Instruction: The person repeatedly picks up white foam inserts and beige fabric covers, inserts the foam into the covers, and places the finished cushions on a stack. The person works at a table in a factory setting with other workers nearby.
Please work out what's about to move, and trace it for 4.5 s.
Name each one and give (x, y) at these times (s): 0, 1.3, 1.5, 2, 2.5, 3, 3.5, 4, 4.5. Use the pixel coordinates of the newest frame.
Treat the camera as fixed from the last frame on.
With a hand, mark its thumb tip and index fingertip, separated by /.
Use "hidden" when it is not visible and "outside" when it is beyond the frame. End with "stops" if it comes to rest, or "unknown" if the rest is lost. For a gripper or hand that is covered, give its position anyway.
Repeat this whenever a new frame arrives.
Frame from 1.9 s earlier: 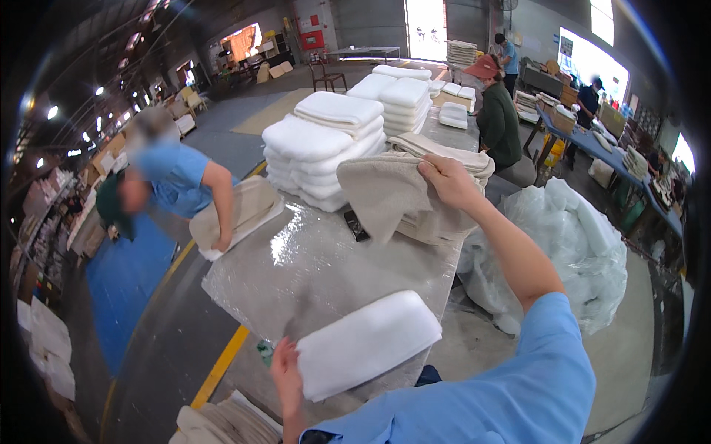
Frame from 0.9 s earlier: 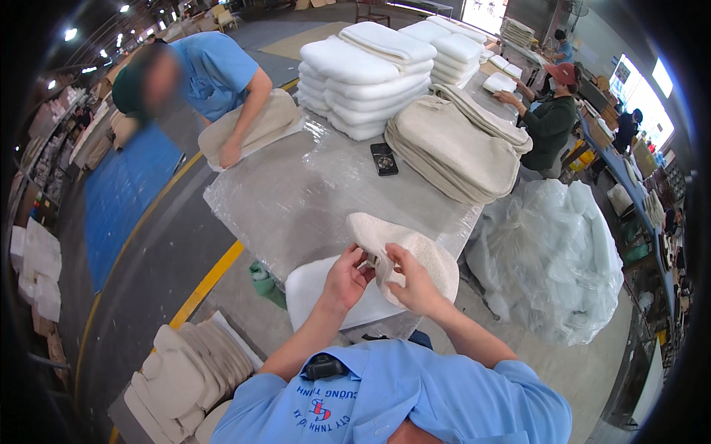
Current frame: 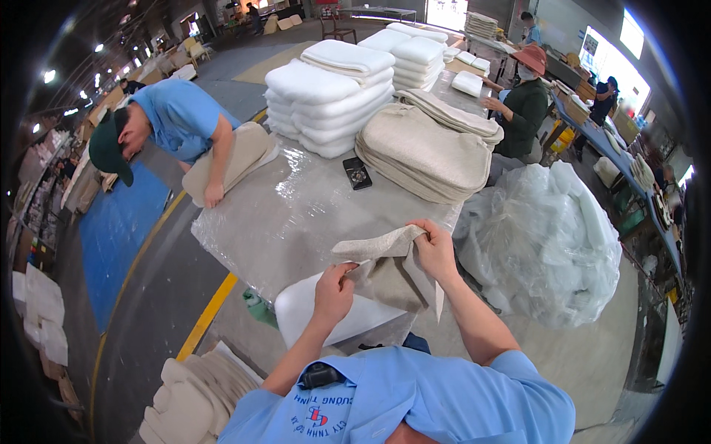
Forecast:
beige fabric cushion cover: (389, 266) (405, 264) (401, 273) (397, 260) (379, 251) (426, 197) (409, 231) stops
white foam insert: (351, 311) (351, 311) (351, 311) (351, 311) (351, 311) (352, 305) (352, 299) (363, 320) (383, 318)
left hand: (350, 278)/(353, 264) (383, 263)/(386, 216) (377, 271)/(382, 227) (391, 276)/(382, 233) (343, 243)/(338, 215) (270, 307)/(281, 315) (261, 305)/(279, 304) (271, 324)/(274, 319) (325, 331)/(316, 318)
right hand: (415, 234)/(407, 226) (388, 271)/(382, 270) (401, 288)/(395, 286) (391, 302)/(385, 299) (428, 210)/(429, 204) (460, 213)/(459, 198) (430, 239)/(430, 240) (455, 270)/(447, 267) (446, 271)/(438, 269)

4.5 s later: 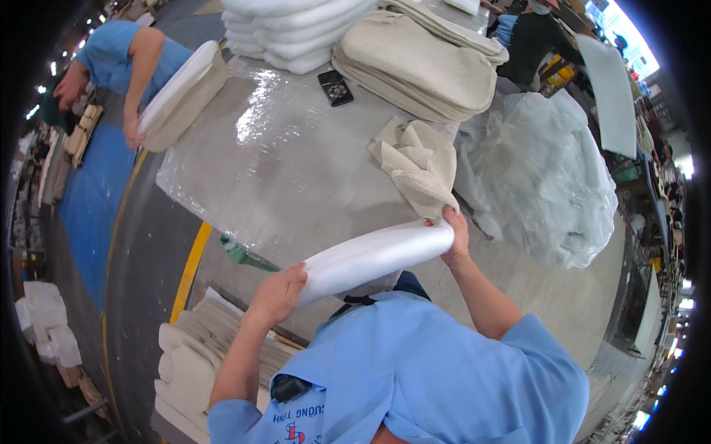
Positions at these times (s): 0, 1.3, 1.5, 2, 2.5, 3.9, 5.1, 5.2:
beige fabric cushion cover: (418, 164) (406, 139) (398, 161) (374, 179) (438, 298) (340, 303) (318, 262) (317, 263)
white foam insert: (375, 256) (367, 273) (356, 270) stops
left hand: (312, 281)/(301, 264) (390, 255)/(372, 219) (365, 191)/(336, 171) (313, 182)/(304, 163) (367, 273)/(366, 268) (303, 319)/(301, 302) (291, 284)/(296, 278) (290, 284)/(295, 279)
right hand: (447, 203)/(437, 200) (412, 120)/(400, 116) (412, 116)/(400, 112) (409, 172)/(403, 159) (578, 259)/(531, 265) (287, 312)/(301, 309) (272, 278)/(272, 280) (271, 279)/(271, 282)

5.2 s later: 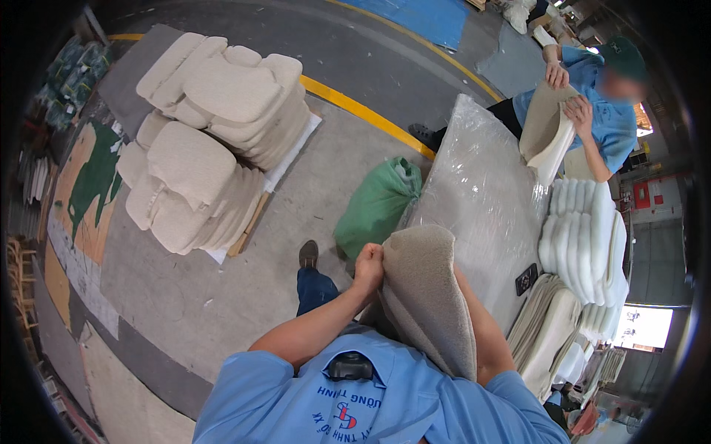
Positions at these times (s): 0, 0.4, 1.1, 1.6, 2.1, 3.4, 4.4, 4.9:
beige fabric cushion cover: (428, 293) (427, 294) (431, 293) (418, 328) (397, 330) (410, 375) (399, 366) (402, 361)
left hand: (380, 247)/(386, 253) (380, 247)/(381, 241) (389, 274)/(408, 245) (386, 283)/(409, 267) (370, 272)/(387, 266) (422, 389)/(420, 388) (394, 390)/(397, 377) (405, 389)/(400, 392)
right hand: (411, 243)/(402, 238) (411, 237)/(401, 231) (450, 366)/(460, 344) (436, 420)/(437, 405) (414, 422)/(425, 411) (405, 429)/(418, 423) (381, 387)/(403, 390) (378, 366)/(398, 362)

